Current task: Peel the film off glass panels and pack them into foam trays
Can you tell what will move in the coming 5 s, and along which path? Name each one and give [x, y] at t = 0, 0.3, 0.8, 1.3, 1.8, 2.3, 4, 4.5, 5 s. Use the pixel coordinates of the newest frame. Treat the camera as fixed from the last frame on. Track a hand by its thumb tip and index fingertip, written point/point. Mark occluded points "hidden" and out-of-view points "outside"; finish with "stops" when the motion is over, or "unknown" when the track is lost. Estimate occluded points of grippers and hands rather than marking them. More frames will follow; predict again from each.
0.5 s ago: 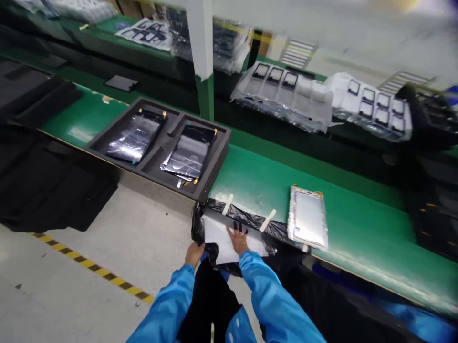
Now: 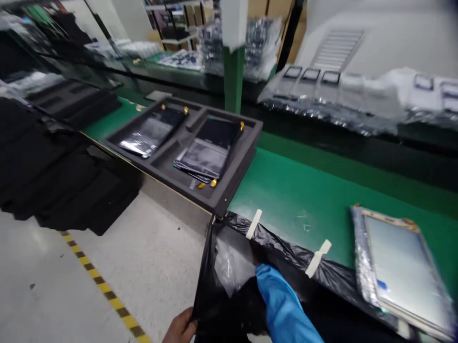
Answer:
white foam sheet: [247, 281] [246, 282] [226, 251] stops
black foam tray: [66, 95] [66, 95] [66, 95] [66, 95] [60, 86] [75, 73] [179, 133] [182, 119] [182, 119]
dark display panel: [156, 87] [156, 87] [156, 87] [156, 87] [156, 87] [156, 87] [156, 87] [159, 83] [163, 78]

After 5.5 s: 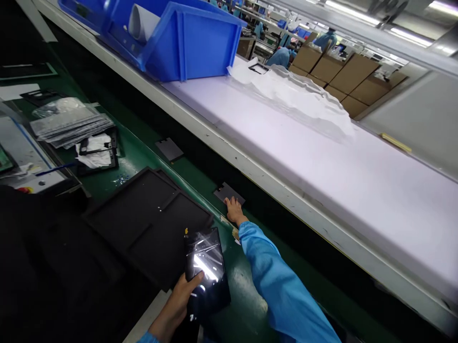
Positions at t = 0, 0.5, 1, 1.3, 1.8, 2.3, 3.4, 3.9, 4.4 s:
dark display panel: [208, 270] [203, 270] [213, 264] [226, 266] outside hidden hidden hidden hidden
dark display panel: [229, 195] [242, 199] [256, 284] [257, 322] outside outside hidden hidden hidden
dark display panel: [170, 150] [170, 150] [170, 150] [170, 150] [170, 150] [170, 150] [170, 150] [200, 172] [217, 196]
left hand: [202, 271]/[204, 267] [185, 268]/[188, 273] [207, 313]/[210, 296] outside outside outside outside/[210, 336] unknown
right hand: [230, 214]/[227, 198] [247, 206]/[237, 202] [273, 336]/[263, 303] outside/[248, 340] outside outside [228, 245]/[225, 223] [200, 189]/[201, 175] [235, 207]/[229, 201]

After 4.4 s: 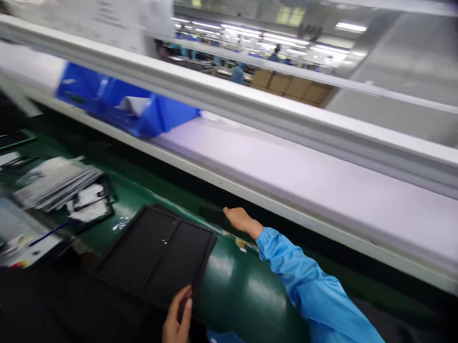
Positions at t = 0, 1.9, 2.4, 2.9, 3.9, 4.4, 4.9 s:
dark display panel: [215, 215] outside stops
right hand: [232, 219]/[226, 216] outside outside unknown

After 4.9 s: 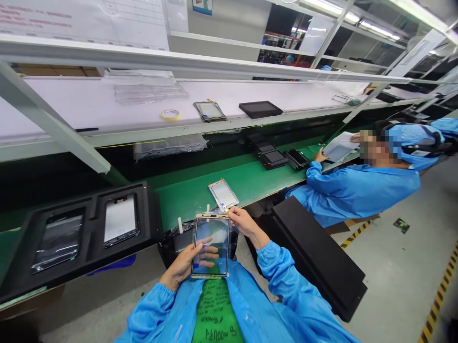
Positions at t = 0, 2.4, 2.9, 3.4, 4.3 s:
gold-edged glass panel: [211, 246] [206, 223] [218, 105] [213, 109] [213, 110]
left hand: [203, 244]/[212, 240] [198, 226]/[202, 223] unknown
right hand: [228, 213]/[229, 216] [217, 219]/[214, 210] [226, 109]/[229, 108] [223, 107]/[222, 104] [225, 210]/[225, 201]

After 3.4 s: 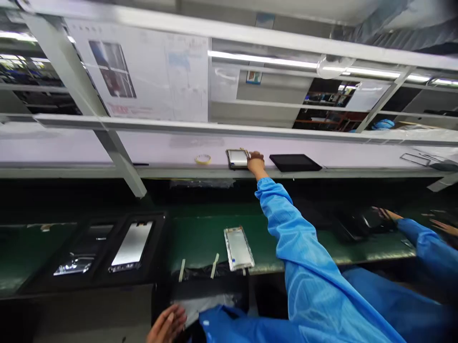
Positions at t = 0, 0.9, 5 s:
gold-edged glass panel: [238, 248] [235, 246] [238, 156]
left hand: [173, 309]/[177, 305] [175, 335]/[175, 327] [194, 307]/[193, 307]
right hand: [249, 158]/[248, 155] [232, 270]/[235, 257] [243, 170]/[237, 163]

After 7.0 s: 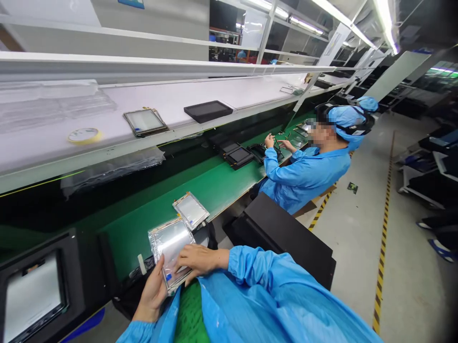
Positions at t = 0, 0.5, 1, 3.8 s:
gold-edged glass panel: [174, 252] [164, 284] [151, 302] [152, 299]
clear protective film: [173, 250] [167, 271] [204, 212] hidden
right hand: [183, 285]/[175, 271] [169, 278]/[173, 277] [205, 220]/[204, 217] [177, 260]/[176, 261]

